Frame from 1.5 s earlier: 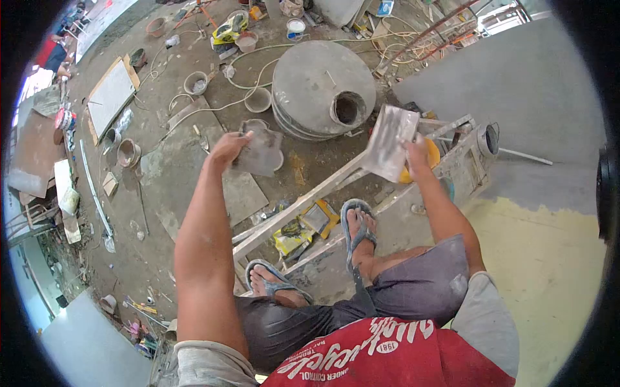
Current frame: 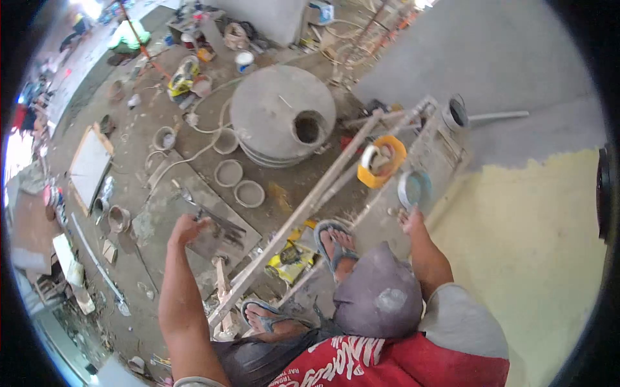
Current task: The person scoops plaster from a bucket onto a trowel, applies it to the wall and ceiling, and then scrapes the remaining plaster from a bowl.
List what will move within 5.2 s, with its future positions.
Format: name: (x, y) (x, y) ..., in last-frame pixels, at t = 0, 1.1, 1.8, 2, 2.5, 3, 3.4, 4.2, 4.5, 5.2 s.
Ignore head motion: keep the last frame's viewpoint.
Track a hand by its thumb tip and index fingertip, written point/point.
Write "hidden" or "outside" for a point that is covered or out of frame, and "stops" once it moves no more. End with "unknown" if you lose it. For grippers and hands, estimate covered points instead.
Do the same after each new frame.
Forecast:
square metal scraper with black grip: (205, 230) (210, 234) (195, 256) (198, 257) (179, 282) (167, 305) (170, 308) (272, 259) (289, 218) (289, 191)
wide shiny metal plaster scraper: (229, 238) (231, 238) (217, 267) (219, 267) (200, 280) (190, 295) (195, 295) (346, 227) (341, 213) (336, 185)
left hand: (210, 219)/(199, 223) (206, 213)/(195, 219) (190, 242)/(181, 244) (189, 243)/(181, 242) (174, 270)/(166, 277) (158, 293)/(151, 304) (159, 296)/(145, 306) (285, 236)/(233, 224) (278, 193)/(278, 195) (275, 170)/(280, 174)
right hand: (415, 201)/(408, 204) (404, 203)/(397, 203) (354, 222)/(359, 225) (349, 220)/(356, 220) (341, 213)/(347, 206) (342, 217)/(347, 215) (341, 213)/(344, 210) (343, 215)/(344, 212) (345, 215)/(347, 212) (379, 209)/(379, 209)

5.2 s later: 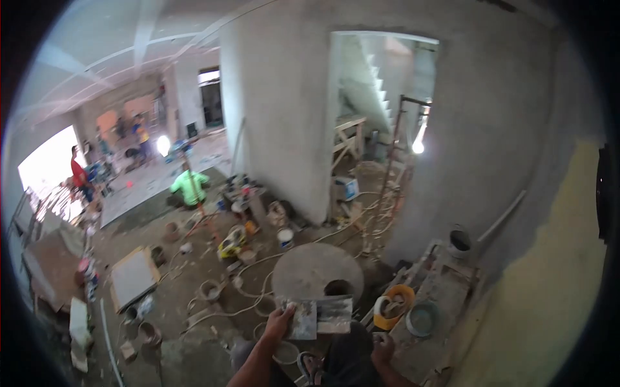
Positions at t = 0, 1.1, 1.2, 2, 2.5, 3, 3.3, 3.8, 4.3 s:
square metal scraper with black grip: (301, 319) (300, 303) (301, 305) (324, 323) (314, 325) (293, 315) (292, 318) (297, 316) (296, 313)
wide shiny metal plaster scraper: (334, 315) (328, 288) (328, 289) (358, 317) (363, 314) (306, 319) (302, 319) (304, 312) (305, 308)
left hand: (292, 304)/(296, 309) (287, 288)/(292, 294) (289, 294)/(293, 301) (311, 306)/(316, 308) (299, 311)/(306, 311) (296, 313)/(299, 318) stops
right hand: (375, 334)/(377, 334) (362, 345)/(370, 348) (364, 348)/(372, 351) (356, 362)/(359, 350) (368, 326)/(370, 321) (306, 332)/(313, 323) (301, 332)/(306, 319) (302, 324)/(307, 314) (303, 322)/(309, 310)

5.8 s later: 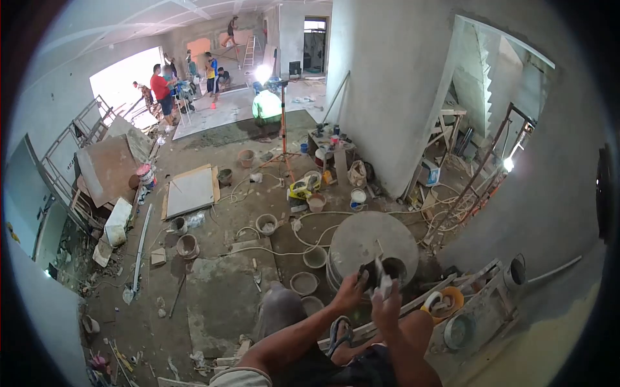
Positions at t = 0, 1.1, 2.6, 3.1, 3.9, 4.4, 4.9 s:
square metal scraper with black grip: (368, 277) (344, 281) (366, 278) (353, 260) (373, 279) (355, 265) (362, 264)
wide shiny metal plaster scraper: (384, 278) (358, 276) (417, 270) (389, 278) (422, 261) (436, 330) (423, 340)
left hand: (368, 270)/(368, 280) (368, 264)/(373, 272) (356, 262)/(360, 260) (341, 254)/(344, 250) (368, 271)/(369, 262) (353, 256)/(348, 248) (356, 257)/(353, 254)
right hand: (374, 291)/(382, 281) (363, 296)/(360, 282) (431, 274)/(427, 273) (399, 288)/(397, 279) (420, 268)/(423, 260) (444, 311)/(455, 304) (431, 326)/(434, 322)

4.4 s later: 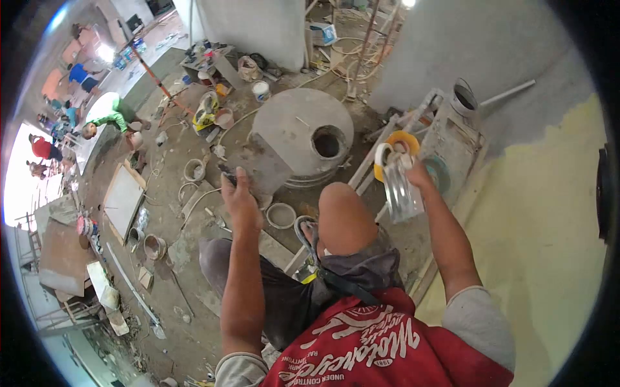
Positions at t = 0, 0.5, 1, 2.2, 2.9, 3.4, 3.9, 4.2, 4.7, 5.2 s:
square metal scraper with black grip: (254, 174) (254, 171) (225, 190) (243, 190) (322, 192) (406, 239) (403, 252) stops
wide shiny metal plaster scraper: (402, 191) (395, 203) (402, 201) hidden hidden hidden hidden hidden hidden hidden
left hand: (241, 169)/(234, 161) (244, 168)/(243, 164) (214, 184)/(215, 177) (232, 185)/(233, 181) (311, 198)/(308, 188) (281, 196)/(269, 189) (286, 188)/(280, 189) (282, 182)/(279, 187) (292, 182)/(290, 189) (299, 189)/(293, 186)
right hand: (400, 166)/(408, 153) (395, 185)/(397, 179) (407, 186)/(406, 179) (387, 251)/(389, 241) (341, 203)/(332, 201) (410, 245)/(412, 247) (431, 230)/(438, 228) (439, 204)/(441, 211) (434, 189)/(425, 197) (436, 183)/(431, 189)

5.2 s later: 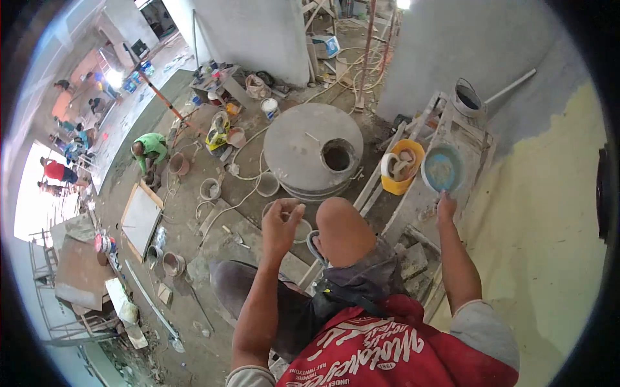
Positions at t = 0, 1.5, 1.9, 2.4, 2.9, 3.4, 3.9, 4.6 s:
blue plastic plaster bowl: (442, 169) (245, 318) (259, 320) (255, 328) (256, 325) (252, 325) (254, 324) (257, 322)
small wooden-handled putty knife: hidden (434, 206) (379, 209) (366, 209) (364, 212) (362, 215) (360, 218) hidden
left hand: (300, 204)/(295, 202) (275, 329)/(268, 336) (281, 327)/(268, 337) (278, 330)/(266, 345) (279, 334)/(268, 347) (278, 336)/(266, 347) (273, 324)/(262, 335) (268, 322)/(258, 335)
right hand: (443, 188)/(439, 194) (422, 207)/(433, 205) (378, 222)/(382, 204) (369, 217)/(372, 210) (369, 225)/(372, 218) (367, 224)/(369, 215) stops

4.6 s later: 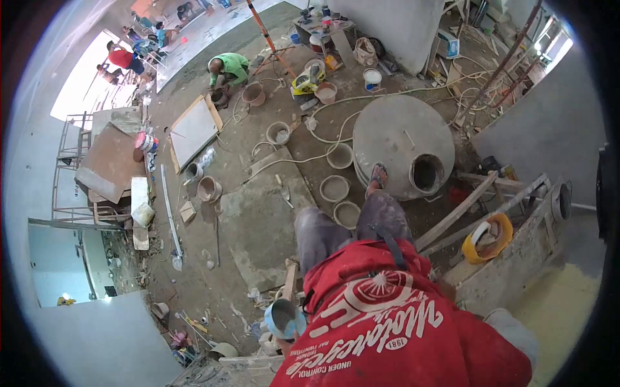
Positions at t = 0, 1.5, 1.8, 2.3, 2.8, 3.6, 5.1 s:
blue plastic plaster bowl: (284, 318) hidden (259, 262) (268, 264) (256, 265) (225, 219) (217, 207)
small wooden-handled putty knife: hidden hidden hidden hidden (350, 173) (229, 202) (233, 201)

